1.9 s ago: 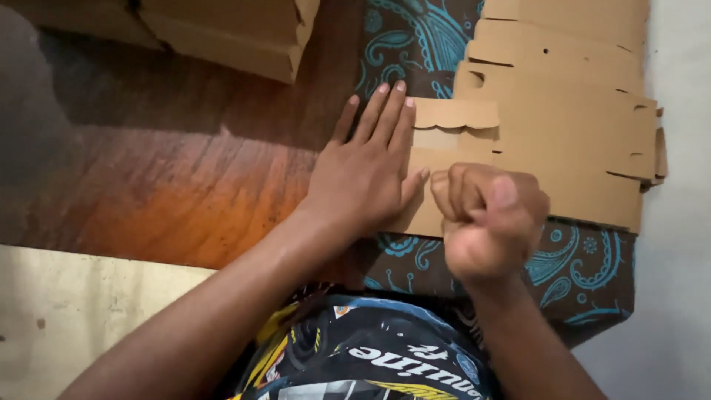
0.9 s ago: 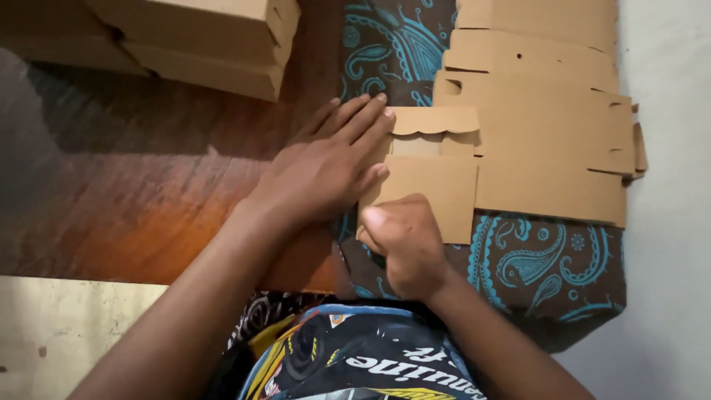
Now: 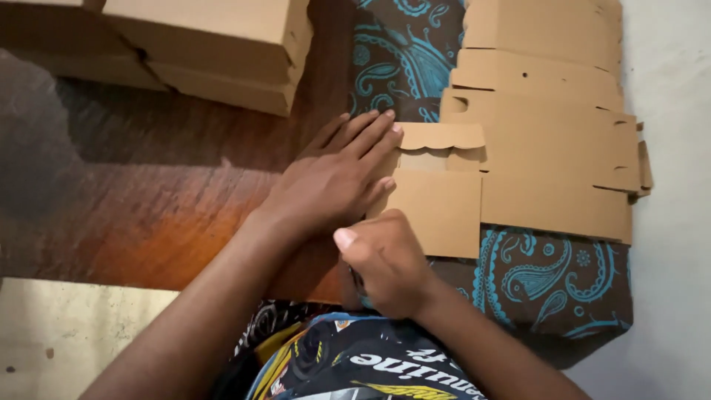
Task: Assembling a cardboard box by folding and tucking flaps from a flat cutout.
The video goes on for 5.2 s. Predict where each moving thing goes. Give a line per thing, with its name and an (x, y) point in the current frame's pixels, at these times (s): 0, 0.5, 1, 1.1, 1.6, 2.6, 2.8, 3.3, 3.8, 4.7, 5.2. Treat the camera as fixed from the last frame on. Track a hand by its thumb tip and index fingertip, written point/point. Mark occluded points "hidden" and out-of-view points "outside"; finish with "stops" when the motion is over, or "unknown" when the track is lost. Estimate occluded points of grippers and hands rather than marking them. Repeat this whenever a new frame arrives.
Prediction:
brown cardboard box cutout with scalloped flap: (431, 189) (429, 189) (427, 193) (431, 190) (428, 194) (430, 190) (430, 191) (427, 191) (416, 194) (408, 203) (407, 204)
left hand: (388, 179)/(399, 128) (391, 182)/(401, 129) (390, 186)/(403, 134) (390, 180)/(401, 129) (391, 187)/(406, 138) (391, 183)/(404, 131) (391, 183)/(403, 133) (391, 183)/(405, 137) (392, 184)/(386, 159) (391, 184)/(377, 160) (390, 182)/(386, 156)
right hand: (341, 234)/(374, 268) (381, 238)/(415, 268) (442, 245)/(457, 288) (410, 248)/(448, 274) (446, 241)/(466, 279) (456, 231)/(475, 270) (459, 230)/(480, 270) (520, 112)/(530, 150) (407, 52)/outside (390, 38)/outside (387, 44)/outside

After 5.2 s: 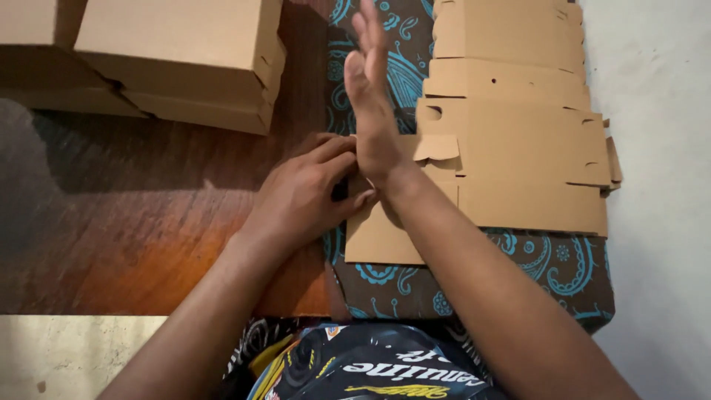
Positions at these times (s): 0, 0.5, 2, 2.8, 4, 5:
brown cardboard box cutout with scalloped flap: (387, 213) (392, 207) (404, 199) (399, 200) (395, 191) (386, 191)
left hand: (370, 193)/(364, 167) (373, 196)/(354, 173) (370, 196)/(360, 161) (368, 183)/(372, 170) (360, 134)/(382, 122) (339, 118)/(350, 97)
right hand: (352, 62)/(365, 3) (372, 59)/(384, 3) (464, 145)/(446, 136) (408, 253)/(412, 184) (388, 286)/(390, 275) (431, 119)/(428, 99)

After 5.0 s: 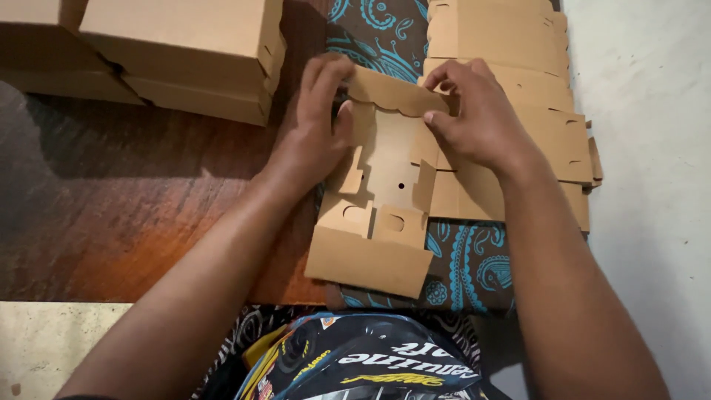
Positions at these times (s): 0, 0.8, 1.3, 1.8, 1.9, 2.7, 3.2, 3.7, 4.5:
brown cardboard box cutout with scalloped flap: (383, 183) (397, 180) (397, 193) (394, 193) (395, 193) (399, 190) (399, 188) (399, 189) (398, 183)
left hand: (340, 110)/(352, 89) (355, 118)/(350, 95) (358, 188)/(374, 159) (361, 236)/(375, 185) (355, 231)/(375, 186) (391, 219)/(383, 199) (398, 219)/(396, 155) (397, 218)/(397, 159) (381, 210)/(386, 152)
right hand: (428, 115)/(425, 95) (446, 117)/(453, 100) (462, 187)/(445, 176) (435, 256)/(425, 211) (436, 236)/(430, 208) (412, 226)/(416, 178) (438, 189)/(454, 158) (445, 183)/(456, 155) (360, 205)/(381, 141)

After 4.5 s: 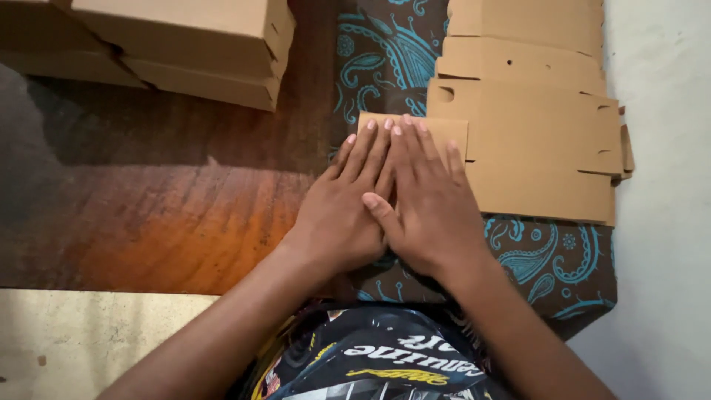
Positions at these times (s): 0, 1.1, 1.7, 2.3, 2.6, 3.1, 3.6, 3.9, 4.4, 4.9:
brown cardboard box cutout with scalloped flap: (411, 172) (418, 180) (421, 142) (428, 134) (422, 146) (423, 147) (430, 152) (433, 154) (451, 150) (454, 146)
left hand: (392, 201)/(399, 138) (382, 238)/(357, 182) (367, 235)/(364, 166) (371, 222)/(375, 229) (414, 311)/(393, 287) (399, 323)/(425, 307) (424, 320)/(440, 283) (441, 308)/(458, 259) (459, 270)/(469, 252) (467, 265)/(490, 246)
right hand: (370, 195)/(394, 127) (528, 173)/(533, 137) (615, 122)/(676, 21) (633, 185)/(678, 113) (521, 203)/(528, 158) (422, 228)/(436, 162) (502, 226)/(476, 205) (478, 247)/(476, 223) (470, 246)/(471, 223) (484, 240)/(484, 225)

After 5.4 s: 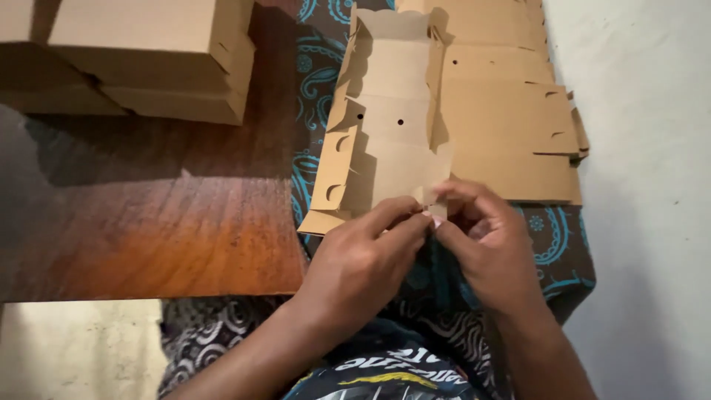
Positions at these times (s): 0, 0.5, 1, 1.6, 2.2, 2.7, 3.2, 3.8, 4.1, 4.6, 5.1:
brown cardboard box cutout with scalloped flap: (387, 131) (378, 118) (374, 117) (380, 116) stops
left hand: (414, 233)/(429, 214) (413, 231)/(432, 214) (354, 212)/(360, 194) (357, 201)/(333, 201) (321, 187)/(317, 162) (329, 192)/(310, 164) (331, 191)/(320, 189) (328, 203)/(308, 179) (329, 197)/(310, 180) (338, 205)/(323, 191) (326, 201)/(321, 186)
right hand: (428, 219)/(425, 202) (427, 217)/(431, 193) (417, 203)/(416, 184) (359, 229)/(356, 218) (359, 220)/(333, 176) (337, 209)/(329, 177) (343, 212)/(330, 182) (334, 211)/(326, 178) (339, 214)/(334, 181) (338, 208)/(341, 185) (340, 204)/(339, 184)

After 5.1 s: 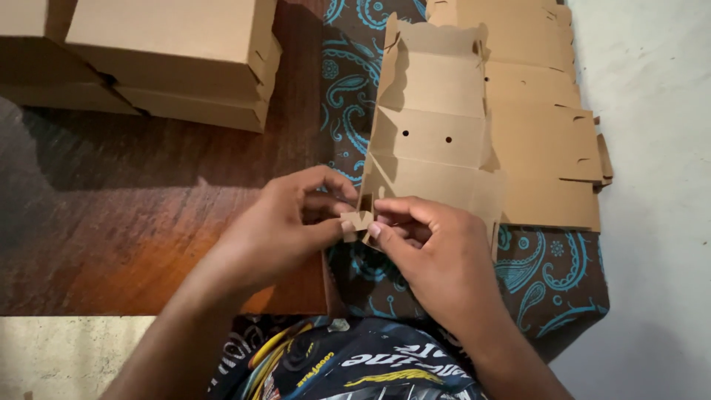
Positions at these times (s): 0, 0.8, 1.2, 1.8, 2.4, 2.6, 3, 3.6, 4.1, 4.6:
brown cardboard box cutout with scalloped flap: (430, 141) (430, 142) (435, 141) (431, 142) (427, 143) (427, 145) (428, 145) (448, 150) (439, 146) (433, 158)
left hand: (359, 224)/(354, 207) (363, 233)/(351, 213) (360, 221)/(352, 206) (364, 219)/(349, 204) (361, 229)/(352, 217) (367, 227)/(364, 221) (378, 232)/(359, 213) (431, 153)/(428, 155) (456, 145)/(473, 151) (490, 210)/(494, 199)
right hand: (375, 229)/(372, 205) (369, 231)/(372, 218) (381, 221)/(373, 196) (372, 238)/(390, 207) (363, 233)/(375, 227) (360, 233)/(366, 225) (370, 234)/(382, 217) (547, 153)/(551, 136) (491, 184)/(495, 169) (500, 175)/(506, 166)

